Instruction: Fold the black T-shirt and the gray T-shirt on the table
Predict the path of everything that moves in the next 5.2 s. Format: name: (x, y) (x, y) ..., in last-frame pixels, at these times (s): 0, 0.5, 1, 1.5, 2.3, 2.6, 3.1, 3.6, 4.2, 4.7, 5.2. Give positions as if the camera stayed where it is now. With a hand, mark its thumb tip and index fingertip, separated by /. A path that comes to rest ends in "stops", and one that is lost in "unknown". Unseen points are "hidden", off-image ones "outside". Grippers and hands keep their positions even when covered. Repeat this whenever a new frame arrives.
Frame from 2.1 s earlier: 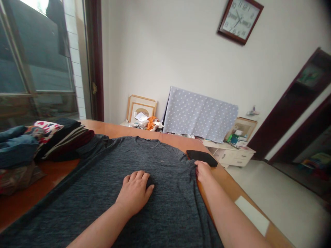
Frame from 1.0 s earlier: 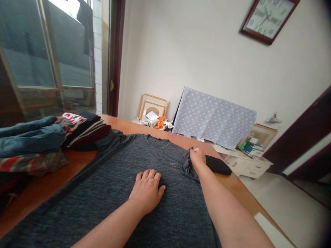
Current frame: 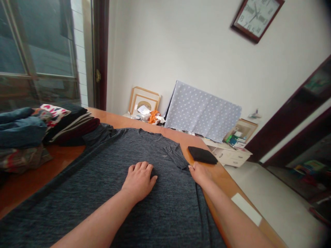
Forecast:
dark gray heathered T-shirt: (136, 193) (135, 190) (134, 190) (133, 191) (132, 193) (135, 198) (136, 200) (136, 200) (136, 200) (136, 200) (131, 188)
left hand: (156, 176)/(154, 170) (156, 176)/(154, 170) (156, 176)/(153, 171) (156, 176)/(154, 171) (156, 176)/(154, 170) (156, 177)/(153, 170) (158, 177)/(154, 171) (156, 173)/(151, 166) (145, 160)/(143, 163) (116, 160)/(114, 163) (83, 141)/(83, 142)
right hand: (189, 167)/(193, 170) (182, 149)/(180, 148) unknown

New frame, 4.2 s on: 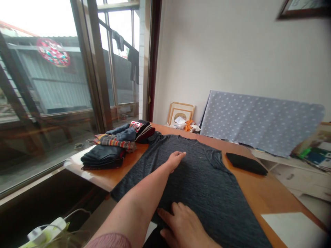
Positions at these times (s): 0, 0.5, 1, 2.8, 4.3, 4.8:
left hand: (185, 153)/(184, 156) (167, 151)/(166, 153) (149, 139)/(149, 140) (163, 134)/(161, 133) (157, 140)/(156, 141) (158, 141)/(158, 140)
right hand: (165, 237)/(158, 212) (166, 240)/(159, 214) (182, 168)/(178, 170) (183, 170)/(179, 171) stops

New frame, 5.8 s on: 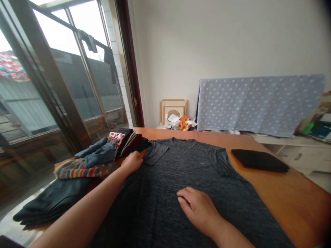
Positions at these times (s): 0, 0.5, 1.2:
dark gray heathered T-shirt: (182, 187) (180, 194) (180, 194)
left hand: (142, 161)/(140, 159) (127, 212)/(128, 203) (119, 230)/(121, 210)
right hand: (182, 199)/(177, 199) (181, 203)/(177, 200) (197, 189)/(194, 188)

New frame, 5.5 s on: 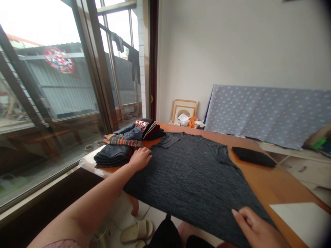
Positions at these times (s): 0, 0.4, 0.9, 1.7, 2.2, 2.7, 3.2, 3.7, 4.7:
dark gray heathered T-shirt: (185, 172) (185, 172) (185, 172) (189, 170) (189, 174) (189, 189) (188, 182) (189, 181) (189, 186)
left hand: (152, 157)/(153, 154) (153, 159)/(152, 157) (162, 141)/(161, 141) (173, 136)/(172, 129) (174, 137)/(173, 135) (164, 145)/(166, 143) (151, 179)/(155, 175) (163, 190)/(169, 182) (135, 176)/(137, 177)
right hand: (237, 217)/(245, 230) (239, 219)/(244, 228) (236, 177)/(236, 183) (216, 145)/(216, 138) (216, 147)/(215, 146) (231, 160)/(229, 159) (254, 217)/(244, 206) (228, 212)/(219, 207) (234, 225)/(230, 225)

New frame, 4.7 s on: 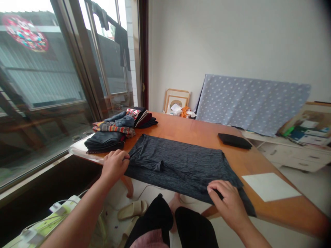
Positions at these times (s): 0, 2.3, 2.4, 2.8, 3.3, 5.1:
left hand: (127, 159)/(129, 160) (140, 147)/(140, 148) (141, 141)/(141, 144) (145, 136)/(142, 138) (151, 134)/(151, 134) unknown

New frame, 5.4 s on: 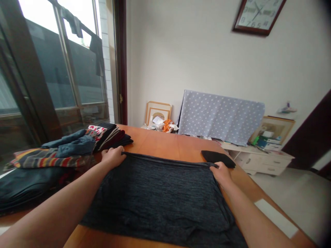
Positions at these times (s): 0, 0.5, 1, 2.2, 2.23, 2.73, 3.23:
left hand: (126, 156)/(124, 153) (138, 165)/(137, 157) (137, 181)/(137, 167) (117, 226)/(120, 197) (115, 222)/(118, 196) (115, 211)/(113, 191) (116, 202)/(114, 197)
right hand: (211, 168)/(212, 166) (198, 176)/(200, 169) (196, 193)/(197, 181) (199, 247)/(196, 219) (201, 246)/(197, 218) (216, 243)/(215, 220) (248, 216)/(248, 226)

